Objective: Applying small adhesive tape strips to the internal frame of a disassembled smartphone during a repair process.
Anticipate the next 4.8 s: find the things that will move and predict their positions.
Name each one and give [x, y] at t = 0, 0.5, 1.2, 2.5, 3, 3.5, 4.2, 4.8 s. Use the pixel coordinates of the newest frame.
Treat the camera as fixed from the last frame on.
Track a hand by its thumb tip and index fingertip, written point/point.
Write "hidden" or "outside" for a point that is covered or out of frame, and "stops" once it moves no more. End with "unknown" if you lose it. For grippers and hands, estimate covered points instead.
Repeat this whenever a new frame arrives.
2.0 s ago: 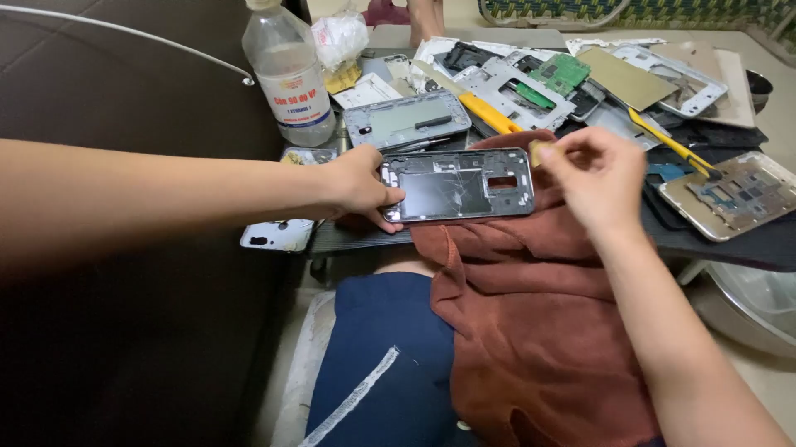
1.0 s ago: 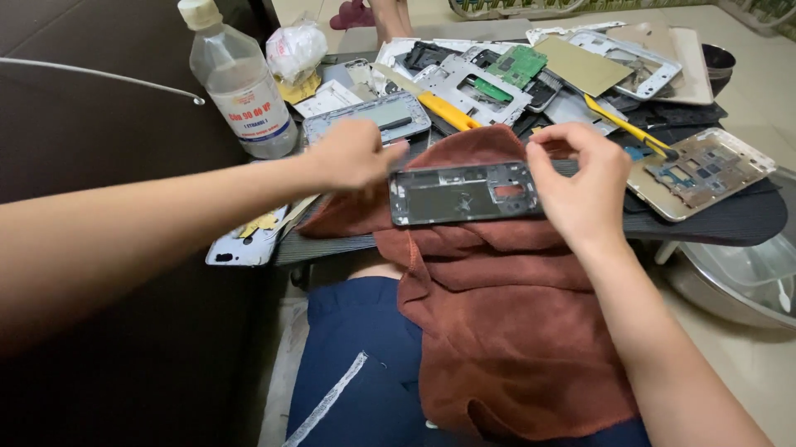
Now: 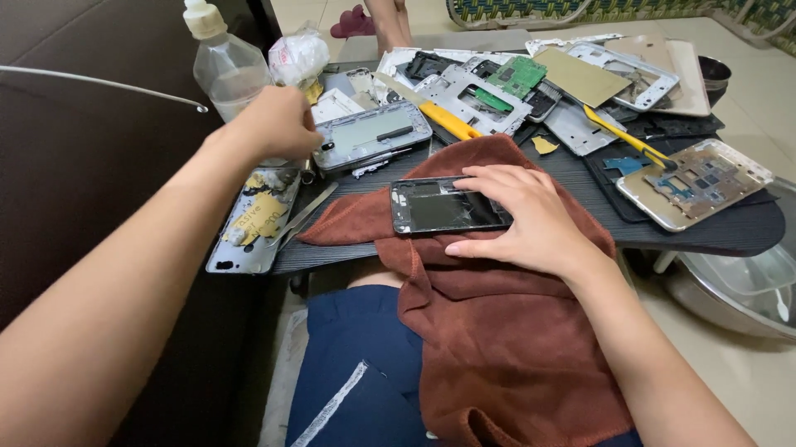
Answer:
black smartphone internal frame: [460, 204] [460, 205] [462, 205] [464, 203] [462, 200] [406, 172] stops
blue-grey phone cover with black strip: [372, 135] [381, 133] [375, 91] [428, 109] stops
yellow abrasive paper with handwriting: [261, 215] [261, 215] [261, 215] [261, 215] [261, 215] [256, 211] [252, 177] [309, 167]
left hand: [317, 141]/[314, 141] [378, 170]/[358, 106] [394, 118]/[336, 77] [326, 169]/[316, 160] [243, 202]/[246, 189] [263, 208]/[252, 202] [247, 170]/[237, 163] [333, 169]/[325, 146]
right hand: [454, 254]/[454, 188] [453, 253]/[458, 188] [453, 250]/[458, 190] [459, 245]/[461, 188] [459, 248]/[459, 183] [403, 221]/[404, 162] [422, 212]/[425, 189] [546, 153]/[546, 148]

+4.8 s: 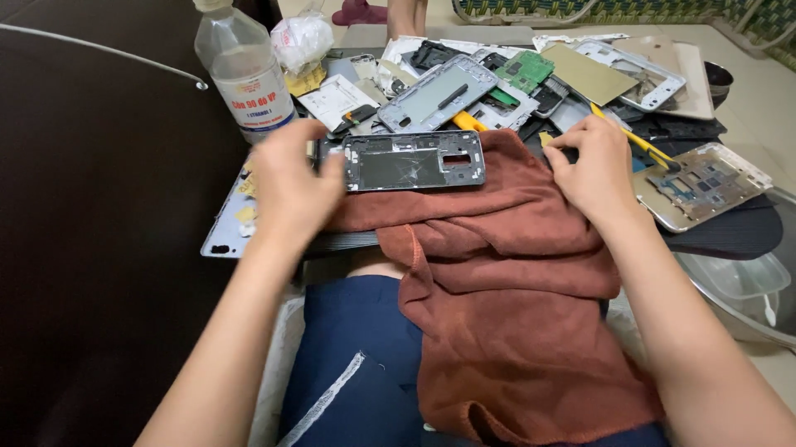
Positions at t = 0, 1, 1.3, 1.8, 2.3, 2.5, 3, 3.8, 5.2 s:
small yellow abrasive paper scrap: [546, 140] [467, 169] [462, 171] [443, 181] [441, 176] [436, 185] [452, 176] [467, 164] [440, 184]
yellow abrasive paper with handwriting: [311, 150] [263, 166] stops
left hand: [333, 155]/[326, 131] [402, 207]/[382, 142] [314, 218]/[322, 161] [341, 240]/[345, 196] [332, 244]/[357, 195] [326, 243]/[355, 194] [323, 254]/[353, 206] [321, 254]/[347, 212] [322, 255]/[348, 212]
right hand: [549, 150]/[549, 145] [455, 170]/[454, 150] [460, 168]/[468, 139] [442, 179]/[450, 171] [443, 179]/[452, 175] [437, 188]/[444, 181] [453, 171]/[461, 172] [459, 168]/[466, 171] [442, 181]/[452, 179]

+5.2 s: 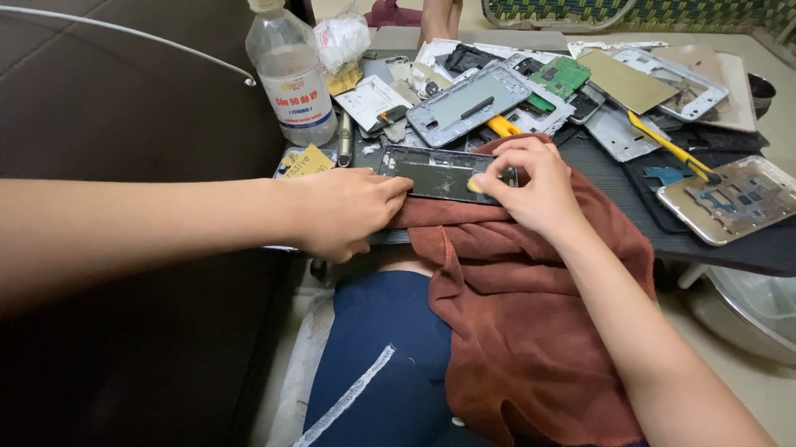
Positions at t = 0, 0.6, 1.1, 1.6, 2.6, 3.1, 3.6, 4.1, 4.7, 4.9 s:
black smartphone internal frame: [448, 174] [447, 175] [447, 175] [448, 173] [453, 177] [453, 177] [478, 171] [463, 175] [456, 178] [456, 176]
small yellow abrasive paper scrap: [475, 184] [475, 189] [491, 178] [475, 185] [478, 185] [481, 187] [500, 180] [489, 189] stops
left hand: [357, 248]/[384, 208] [360, 246]/[384, 206] [360, 246]/[387, 205] [357, 245]/[389, 202] [316, 223]/[359, 191] [469, 179]/[474, 165] [502, 197]/[478, 139] [489, 198]/[461, 158] stops
right hand: [476, 181]/[486, 180] [474, 190]/[486, 186] [489, 174]/[501, 178] [477, 184]/[488, 181] [480, 183]/[493, 186] [484, 182]/[500, 184] [503, 175]/[513, 174] [488, 189]/[501, 181] stops

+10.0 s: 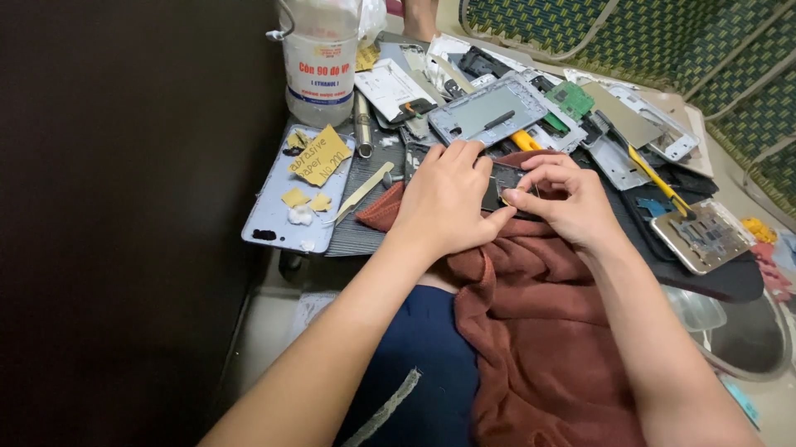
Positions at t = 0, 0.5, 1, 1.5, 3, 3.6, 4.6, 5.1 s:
black smartphone internal frame: [485, 185] [499, 185] [523, 196] [523, 196] [495, 186] stops
left hand: [506, 208]/[482, 171] [510, 210]/[495, 153] [501, 238]/[493, 158] [383, 242]/[381, 204] [392, 227]/[395, 201] [411, 243]/[436, 191] [394, 246]/[438, 191] [384, 237]/[442, 183]

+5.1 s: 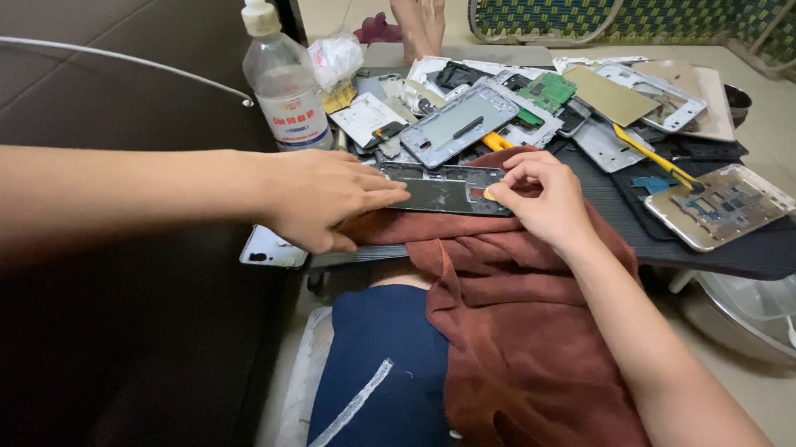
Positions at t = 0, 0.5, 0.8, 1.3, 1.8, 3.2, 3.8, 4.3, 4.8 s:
black smartphone internal frame: [444, 190] [446, 190] [444, 190] [446, 191] [444, 192] [442, 189] [448, 187] [453, 223] [449, 223]
small yellow abrasive paper scrap: [491, 192] [491, 188] [482, 203] [490, 194] [488, 192] [488, 193] [487, 195] [408, 213] [421, 203]
left hand: [351, 248]/[404, 195] [376, 249]/[418, 188] [380, 266]/[412, 204] [371, 266]/[410, 205] [346, 260]/[399, 205] [378, 219]/[376, 172] [403, 169]/[384, 166] [405, 226]/[395, 230] [408, 226]/[395, 231]
right hand: [493, 192]/[500, 189] [490, 188]/[500, 187] [478, 204]/[490, 194] [492, 192]/[499, 190] [482, 198]/[495, 191] [482, 197]/[494, 190] [483, 198]/[490, 189] [407, 208]/[412, 199] [423, 203]/[427, 195]

